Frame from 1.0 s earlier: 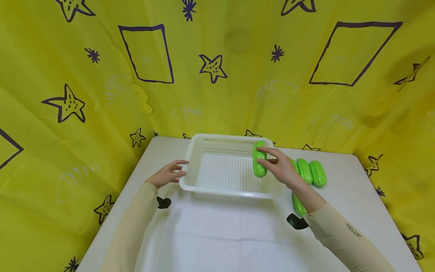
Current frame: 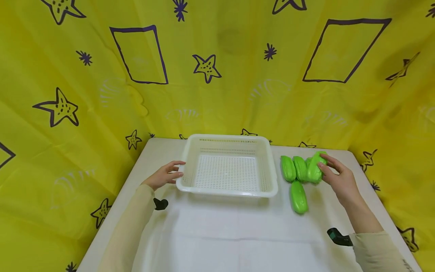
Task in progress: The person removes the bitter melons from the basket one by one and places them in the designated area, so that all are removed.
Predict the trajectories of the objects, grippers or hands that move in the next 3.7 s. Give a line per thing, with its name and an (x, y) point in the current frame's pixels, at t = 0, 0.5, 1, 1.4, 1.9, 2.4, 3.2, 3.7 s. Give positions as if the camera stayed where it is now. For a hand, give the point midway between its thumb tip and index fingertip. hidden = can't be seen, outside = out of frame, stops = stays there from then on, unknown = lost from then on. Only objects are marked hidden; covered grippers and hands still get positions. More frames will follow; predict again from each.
green bitter melon: (316, 168) (322, 182) (318, 197) (315, 198) stops
right hand: (324, 159) (325, 177) (320, 190) (317, 192) (315, 192) (315, 192) (319, 190) (323, 187)

